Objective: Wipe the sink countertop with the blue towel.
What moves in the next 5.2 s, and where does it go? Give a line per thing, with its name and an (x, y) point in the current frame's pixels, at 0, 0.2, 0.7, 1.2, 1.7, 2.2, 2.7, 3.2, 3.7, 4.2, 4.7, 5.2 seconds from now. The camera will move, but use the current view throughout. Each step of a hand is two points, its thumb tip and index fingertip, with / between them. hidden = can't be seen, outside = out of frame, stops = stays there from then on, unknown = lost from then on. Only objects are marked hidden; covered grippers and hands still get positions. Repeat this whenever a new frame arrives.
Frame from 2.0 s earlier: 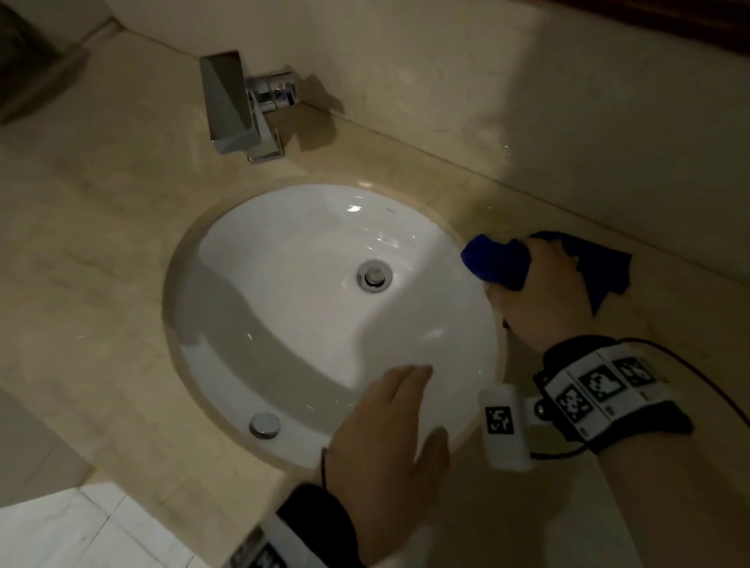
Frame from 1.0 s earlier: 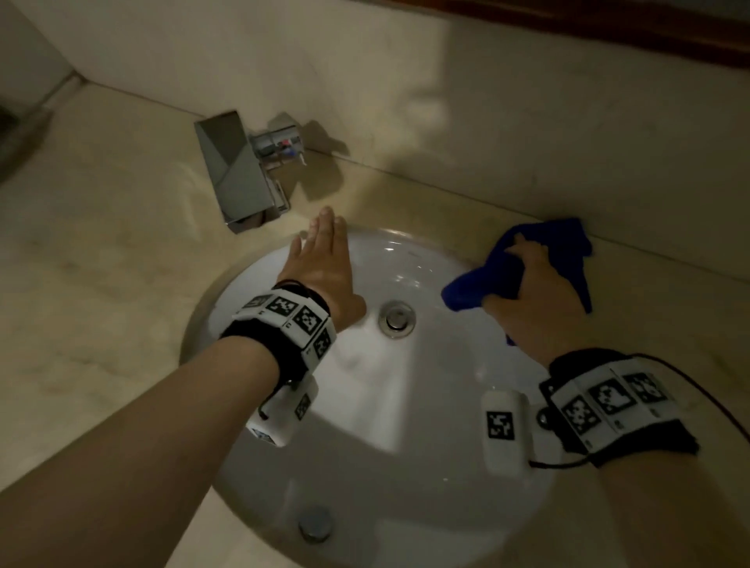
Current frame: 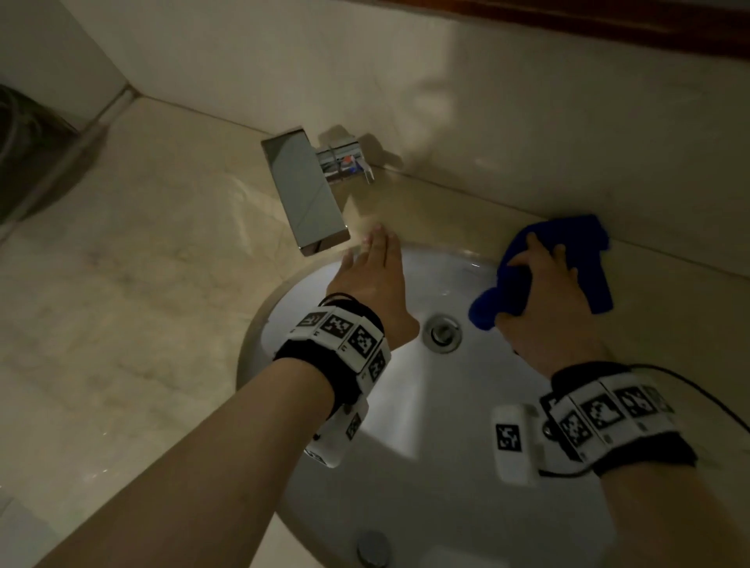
blue towel: (547, 268) (499, 243) (514, 247) (503, 241) (519, 243) (481, 232) (431, 226) (449, 232) (505, 243) (599, 281) outside (735, 447)
left hand: (404, 315)/(391, 229) (405, 315)/(392, 228) (406, 318)/(391, 228) (406, 318)/(393, 228) (405, 317)/(394, 226) (370, 303)/(360, 228) (372, 313)/(361, 231) (381, 310)/(361, 229) (379, 311)/(362, 230) (387, 313)/(361, 232) (648, 423)/(653, 366) (667, 411)/(675, 394)
right hand: (503, 309)/(507, 265) (452, 280)/(457, 236) (467, 286)/(470, 247) (461, 279)/(462, 242) (474, 283)/(474, 244) (449, 280)/(440, 243) (408, 276)/(394, 241) (426, 286)/(409, 246) (464, 288)/(464, 240) (544, 315)/(560, 267) (656, 422)/(701, 370) outside

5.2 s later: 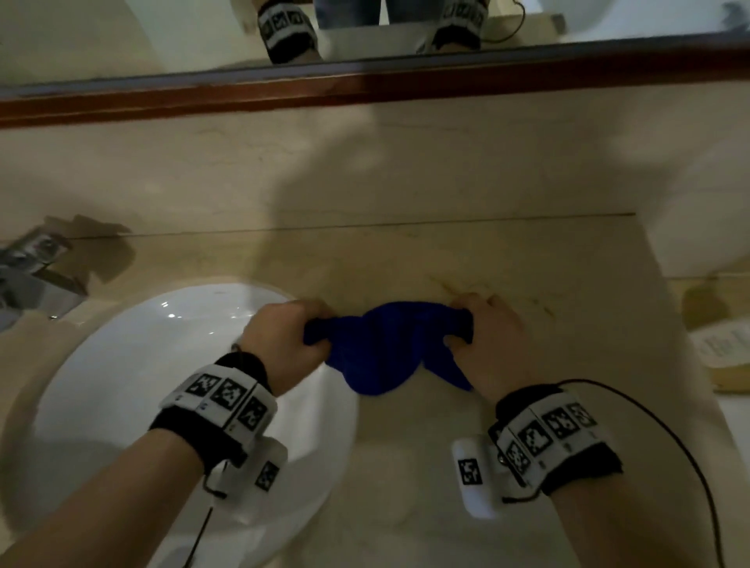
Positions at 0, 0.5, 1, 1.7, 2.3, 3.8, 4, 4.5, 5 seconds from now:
blue towel: (390, 343) (482, 252) (501, 359) (500, 354) (580, 266) (544, 428) (551, 437) (641, 440) (646, 423)
left hand: (327, 340)/(340, 325) (362, 261)/(371, 245) (382, 370)/(387, 365) (375, 318)/(374, 311) (379, 272)/(390, 263) (410, 507)/(393, 521) (408, 510)/(385, 526) (634, 515)/(639, 495) (696, 428)/(648, 374)
right hand: (448, 332)/(452, 303) (602, 271)/(609, 244) (614, 385)/(627, 392) (601, 324)/(609, 323) outside (395, 378)/(384, 361) (397, 374)/(389, 368) (611, 346)/(595, 332) (708, 304)/(704, 301)

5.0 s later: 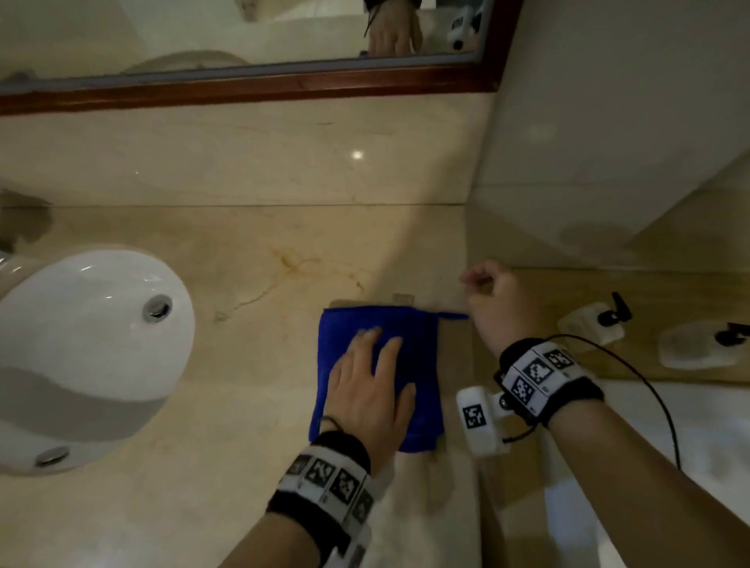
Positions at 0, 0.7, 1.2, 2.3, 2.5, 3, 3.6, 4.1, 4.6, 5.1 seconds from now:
blue towel: (379, 375) (380, 328) (386, 256) (273, 249) (275, 248) (364, 249) (414, 247) (424, 251) (425, 305) (405, 399)
left hand: (411, 380)/(399, 338) (425, 336)/(405, 282) (426, 262)/(411, 217) (308, 245)/(286, 211) (315, 240)/(288, 210) (409, 244)/(383, 207) (457, 252)/(459, 208) (470, 264)/(471, 220) (471, 323)/(472, 275) (457, 429)/(462, 373)
right hand: (469, 285)/(462, 281) (448, 261)/(454, 275) (452, 260)/(455, 266) (450, 263)/(456, 266) (451, 264)/(456, 269) (447, 279)/(454, 279) (463, 256)/(463, 270) (476, 288)/(479, 301) (469, 352)/(468, 373) (474, 436)/(472, 452)

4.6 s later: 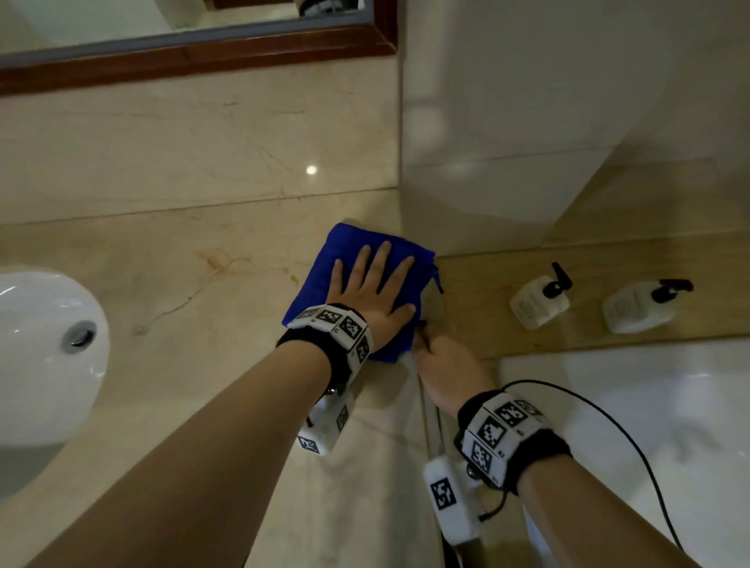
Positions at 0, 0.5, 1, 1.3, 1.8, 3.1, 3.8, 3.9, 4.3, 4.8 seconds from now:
blue towel: (364, 290) (350, 391) (355, 548) outside outside outside outside outside outside (90, 523)
left hand: (412, 303)/(409, 254) (406, 415)/(406, 354) outside/(420, 500) outside/(352, 511) outside/(137, 518) outside/(140, 506) outside outside outside outside
right hand: (413, 333)/(414, 355) (424, 419)/(427, 438) (449, 515)/(449, 561) outside outside/(332, 510) outside/(338, 509) outside/(163, 520) outside/(106, 528) outside/(38, 544) (39, 531)/(74, 468)

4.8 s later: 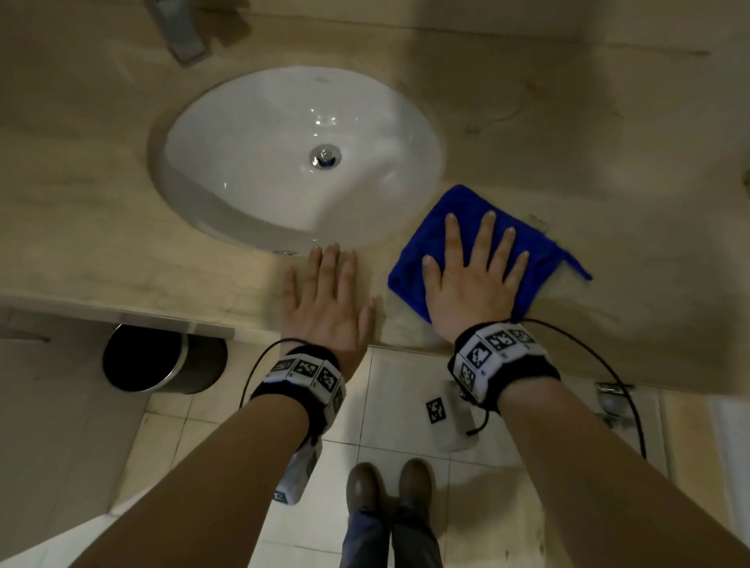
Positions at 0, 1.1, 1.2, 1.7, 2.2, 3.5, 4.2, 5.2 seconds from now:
blue towel: (475, 260) (448, 256) (450, 260) (451, 278) (469, 201) (537, 101) (548, 105) (455, 71)
left hand: (371, 296)/(346, 249) (370, 295)/(345, 252) (370, 296)/(345, 253) (373, 299)/(346, 255) (446, 271)/(410, 224) (487, 187)/(473, 131) (490, 191)/(475, 130) (471, 183)/(480, 140)
right hand: (429, 258)/(455, 217) (405, 259)/(426, 214) (406, 264)/(427, 218) (409, 277)/(428, 232) (425, 198)/(434, 163) (496, 94)/(519, 68) (517, 100)/(532, 72) (416, 82)/(421, 44)

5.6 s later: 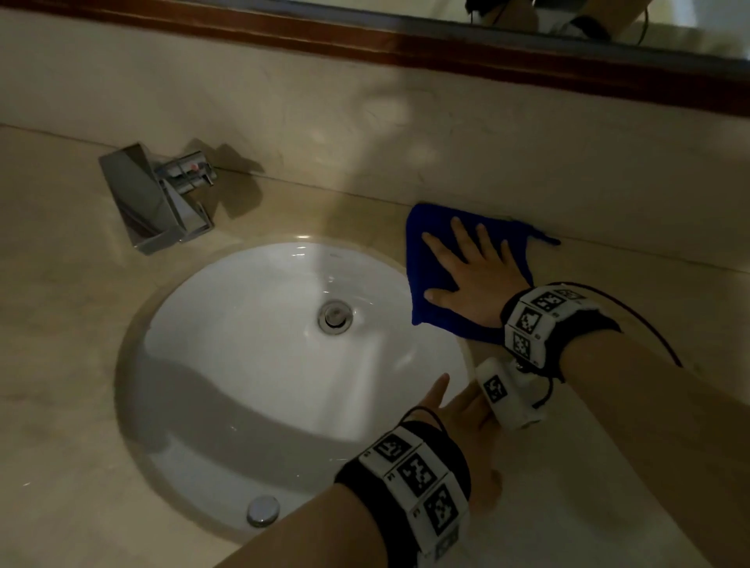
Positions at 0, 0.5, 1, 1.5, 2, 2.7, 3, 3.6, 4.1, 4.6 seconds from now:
blue towel: (469, 272) (549, 352) (565, 552) outside outside outside outside (40, 562) (30, 566) (59, 516)
left hand: (496, 471)/(516, 400) (525, 491)/(520, 441) outside outside outside outside outside outside outside outside
right hand: (423, 292)/(427, 234) (510, 362)/(505, 313) outside/(500, 510) outside outside outside outside/(23, 559) outside/(8, 535) outside outside/(32, 472)

